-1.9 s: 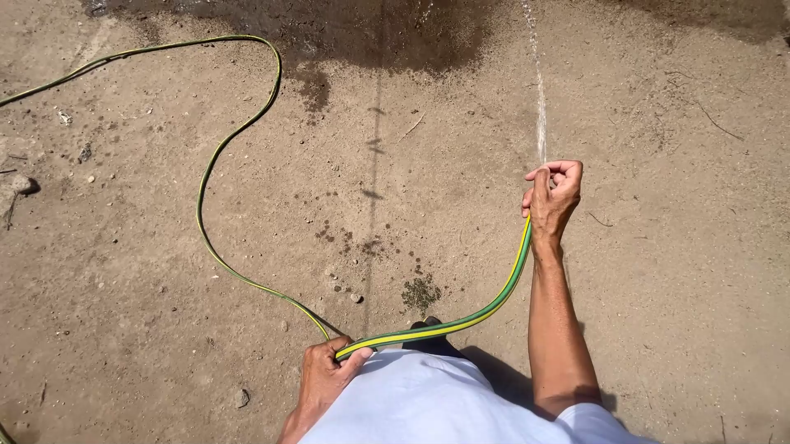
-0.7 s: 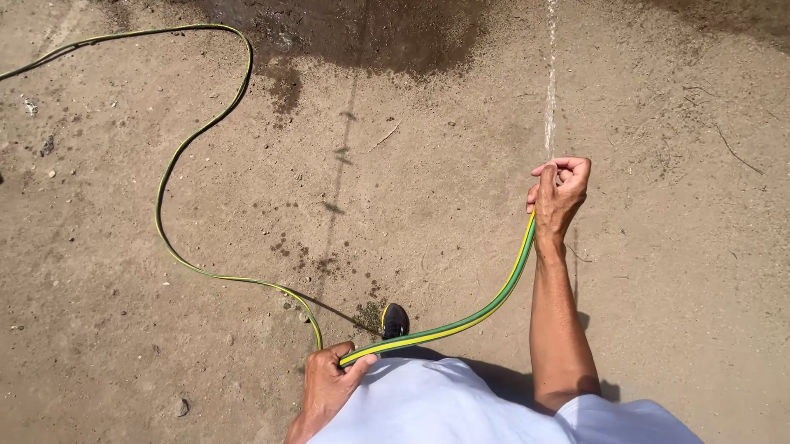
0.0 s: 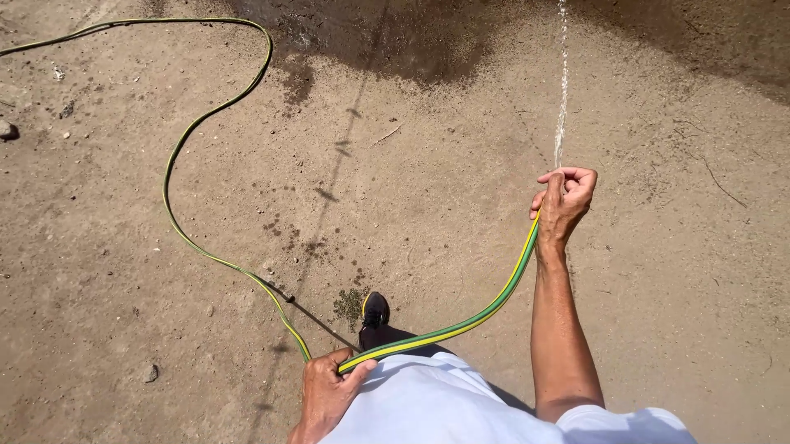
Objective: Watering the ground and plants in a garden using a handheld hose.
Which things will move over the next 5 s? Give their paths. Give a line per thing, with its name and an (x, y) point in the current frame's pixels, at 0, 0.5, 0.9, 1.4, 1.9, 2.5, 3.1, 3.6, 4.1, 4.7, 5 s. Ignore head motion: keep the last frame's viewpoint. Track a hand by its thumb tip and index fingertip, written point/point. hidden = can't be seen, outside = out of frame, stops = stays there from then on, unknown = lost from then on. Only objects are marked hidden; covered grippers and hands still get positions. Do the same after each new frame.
green and yellow garden hose: (457, 329) (513, 382) (570, 394) (656, 403) (665, 395) (646, 400) (639, 397) (637, 394) (640, 403) (616, 414) (606, 423)
left hand: (374, 360)/(341, 381) (418, 403)/(385, 422) (474, 414)/(445, 433) (553, 430)/outside (555, 417)/(528, 435) (538, 417)/(509, 436) (531, 414)/(502, 434) (526, 412)/(501, 434) (535, 419)/(505, 439) (532, 435)/outside outside
right hand: (558, 175)/(563, 177) (629, 229)/(634, 230) (672, 226)/(677, 228) (753, 231)/(757, 233) (785, 243)/outside (766, 249)/(775, 252) (759, 243)/(767, 246) (764, 243)/(771, 245) (763, 260)/(771, 261) (698, 281)/(703, 280) (674, 292)/(681, 291)

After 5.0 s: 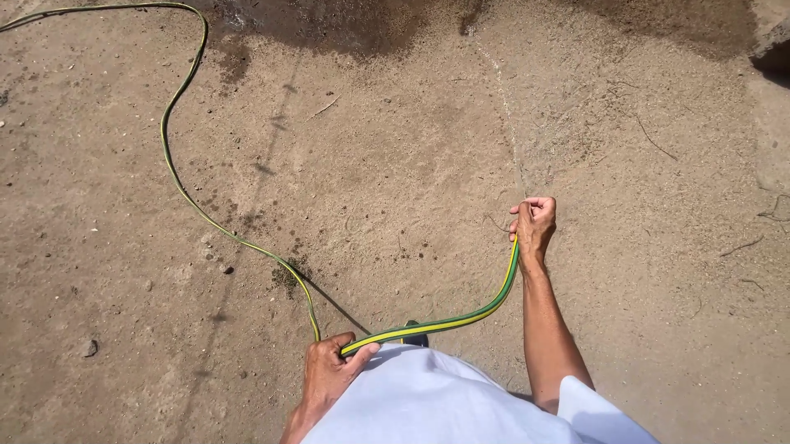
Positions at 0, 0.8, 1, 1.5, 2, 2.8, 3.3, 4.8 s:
green and yellow garden hose: (449, 323) (434, 328) (433, 325) (448, 325) (435, 321) (448, 328) (448, 331) (446, 336)
left hand: (376, 345)/(346, 366) (358, 355)/(336, 375) (356, 353)/(334, 375) (374, 345)/(343, 365) (360, 347)/(333, 369) (373, 348)/(342, 367) (374, 349)/(341, 369) (372, 354)/(337, 373)
right hand: (523, 204)/(529, 202) (482, 187)/(485, 185) (479, 179)/(483, 178) (520, 200)/(525, 198) (473, 172)/(477, 173) (522, 202)/(527, 199) (517, 196)/(521, 193) (505, 193)/(508, 192)

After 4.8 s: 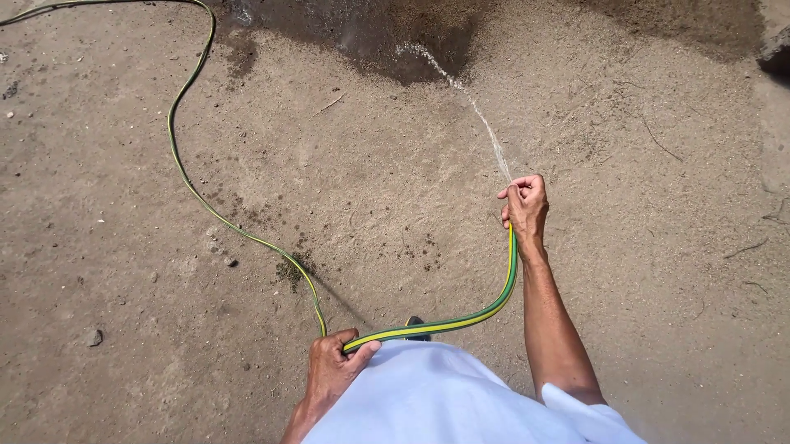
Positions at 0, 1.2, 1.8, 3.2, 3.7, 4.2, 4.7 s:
green and yellow garden hose: (452, 326) (468, 309) (523, 285) (620, 161) (652, 204) (714, 247) (732, 236)
left hand: (377, 343)/(343, 360) (390, 329)/(359, 347) (445, 302)/(418, 318) (554, 197)/(531, 211) (584, 244)/(560, 261) (646, 290)/(627, 304) (664, 282)/(649, 302)
right hand: (512, 187)/(515, 185) (541, 175)/(546, 173) (597, 163)/(601, 161) (666, 41)/(669, 40) (686, 72)/(688, 73) (739, 103)/(742, 100) (741, 94)/(745, 95)

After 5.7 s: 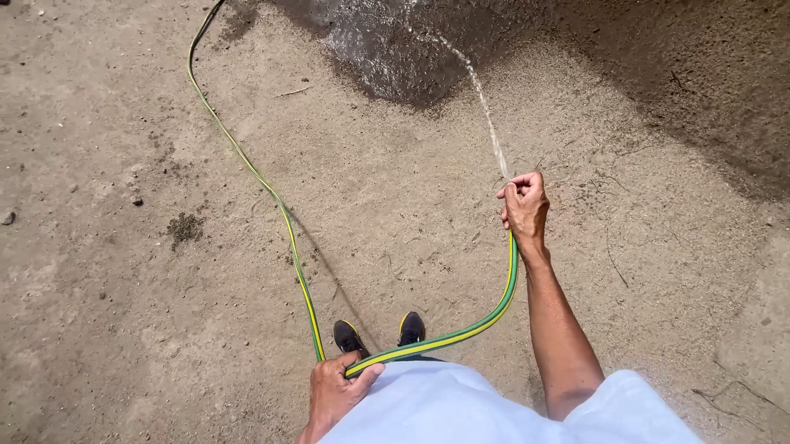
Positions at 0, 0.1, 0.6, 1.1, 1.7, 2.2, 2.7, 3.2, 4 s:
green and yellow garden hose: (454, 338) (452, 332) (438, 320) (439, 316) (443, 318) (446, 322) (437, 314) (423, 288) (435, 305)
left hand: (379, 366)/(358, 380) (376, 358)/(346, 376) (363, 337)/(330, 352) (362, 326)/(327, 339) (363, 324)/(327, 336) (366, 325)/(331, 338) (356, 329)/(325, 342) (345, 325)/(324, 340) (358, 323)/(322, 339)
right hand: (510, 182)/(513, 183) (513, 184)/(517, 184) (506, 184)/(509, 183) (525, 203)/(529, 200) (542, 206)/(545, 205) (557, 204)/(560, 205) (523, 144)/(525, 145) (495, 85)/(498, 87) (521, 138)/(523, 138)

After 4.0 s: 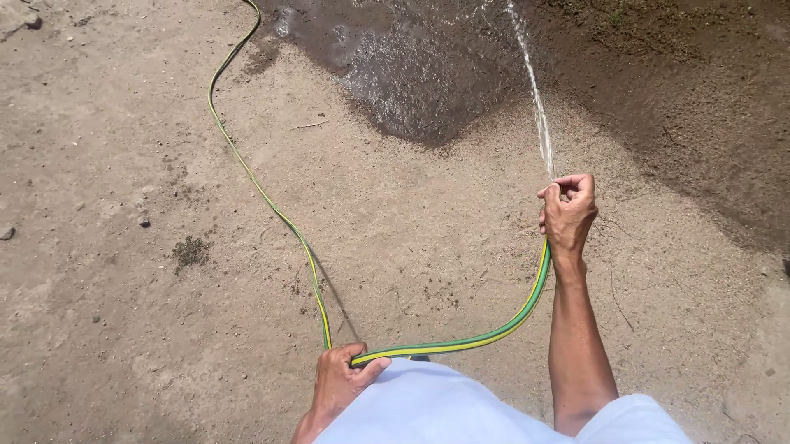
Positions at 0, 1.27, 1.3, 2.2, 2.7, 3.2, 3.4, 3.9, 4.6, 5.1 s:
green and yellow garden hose: (472, 343) (409, 341) (411, 341) outside outside outside outside outside outside outside
left hand: (388, 359)/(352, 374) (336, 379)/(304, 401) (338, 379)/(302, 402) outside outside outside outside outside outside outside
right hand: (557, 184)/(559, 184) (484, 181)/(487, 183) (490, 185)/(494, 187) (620, 353)/(622, 352) outside outside outside outside outside outside

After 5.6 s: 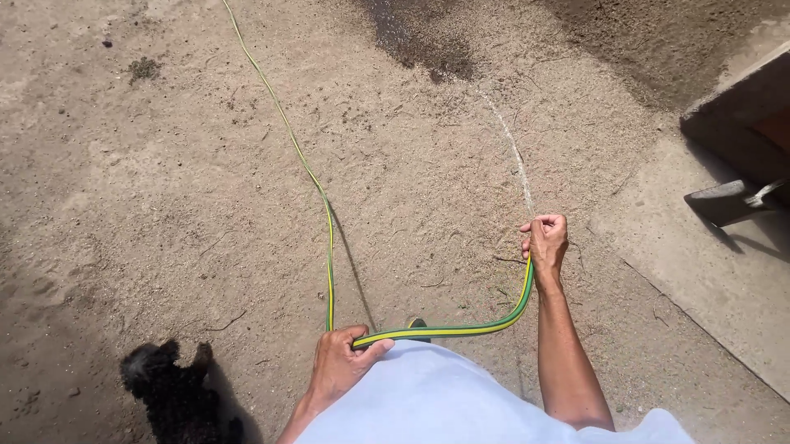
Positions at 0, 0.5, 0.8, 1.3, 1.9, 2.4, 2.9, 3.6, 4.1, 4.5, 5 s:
green and yellow garden hose: (468, 329) (463, 328) (461, 318) (482, 340) (471, 328) (467, 327) (470, 338) (473, 330) (466, 323) (466, 317) (472, 330)
left hand: (391, 340)/(356, 357) (385, 344)/(349, 363) (380, 346)/(346, 368) (403, 348)/(362, 363) (387, 343)/(351, 359) (385, 338)/(344, 352) (389, 342)/(349, 354) (395, 342)/(360, 358) (385, 335)/(354, 353) (386, 332)/(354, 349) (391, 336)/(370, 348)
right hand: (537, 220)/(541, 219) (521, 191)/(523, 189) (515, 158)/(517, 160) (549, 224)/(553, 226) (529, 186)/(531, 186) (534, 199)/(538, 200) (539, 218)/(543, 216) (548, 218)/(551, 217) (533, 174)/(535, 174) (546, 185)/(548, 183) (546, 199)/(550, 197)

